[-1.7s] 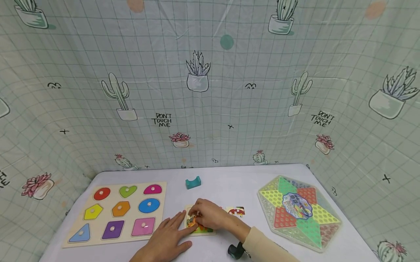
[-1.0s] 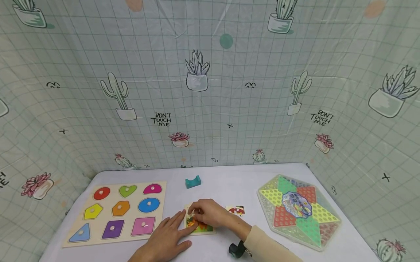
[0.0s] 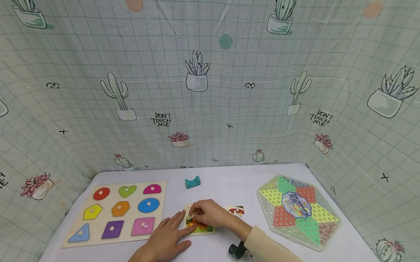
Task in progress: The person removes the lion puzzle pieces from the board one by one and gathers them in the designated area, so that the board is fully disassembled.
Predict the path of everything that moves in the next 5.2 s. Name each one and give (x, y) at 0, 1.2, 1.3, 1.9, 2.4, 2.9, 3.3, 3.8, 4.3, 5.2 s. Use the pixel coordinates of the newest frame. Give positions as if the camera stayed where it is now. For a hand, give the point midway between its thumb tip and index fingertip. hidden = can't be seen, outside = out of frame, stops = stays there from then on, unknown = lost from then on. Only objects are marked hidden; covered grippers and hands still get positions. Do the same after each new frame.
green and orange jigsaw edge piece: (190, 221) (205, 212) (207, 212) (220, 219) stops
right hand: (194, 215) (208, 204) (211, 204) (222, 214) (223, 215) (222, 215) (222, 215) (222, 215) (222, 215) (219, 212)

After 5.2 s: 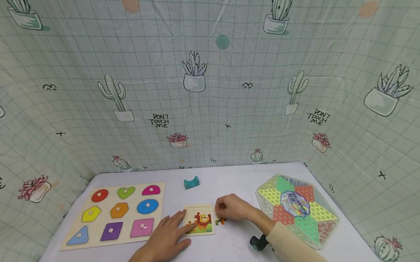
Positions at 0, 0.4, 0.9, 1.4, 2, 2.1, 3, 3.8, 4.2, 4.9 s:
red lion-mane jigsaw center piece: (198, 219) (198, 219) (199, 218) (199, 219) (198, 218) (198, 218) (199, 219) (224, 215) (229, 220) (229, 221)
right hand: (218, 212) (208, 212) (201, 213) (201, 213) (201, 211) (201, 211) (201, 212) (226, 207) (231, 212) (230, 213)

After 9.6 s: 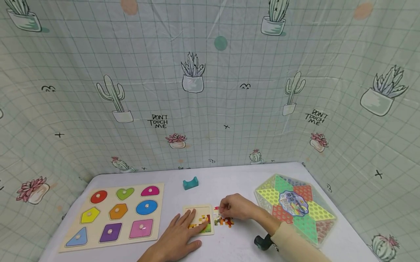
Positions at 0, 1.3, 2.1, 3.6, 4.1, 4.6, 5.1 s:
lion-face jigsaw edge piece: (206, 218) (205, 220) (204, 219) (230, 215) (238, 219) stops
right hand: (223, 213) (207, 218) (206, 215) (232, 210) (241, 215) stops

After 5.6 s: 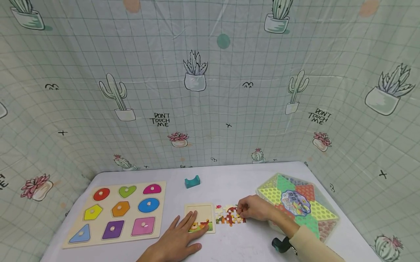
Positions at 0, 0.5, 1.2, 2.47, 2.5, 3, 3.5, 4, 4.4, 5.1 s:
right hand: (241, 213) (241, 213) (241, 214) (228, 210) (226, 211) (200, 218) (196, 220) stops

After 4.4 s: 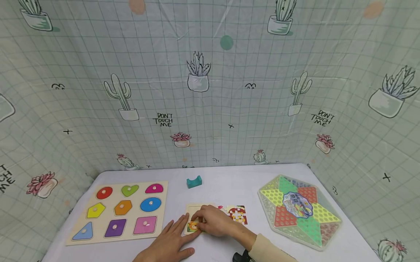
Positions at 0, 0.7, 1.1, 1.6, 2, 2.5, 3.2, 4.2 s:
lion-cub and grass jigsaw corner piece: (192, 227) (192, 227) (192, 227) (200, 224) (213, 224) (223, 229) stops
right hand: (196, 221) (194, 219) (193, 221) (200, 215) (214, 215) (223, 222) stops

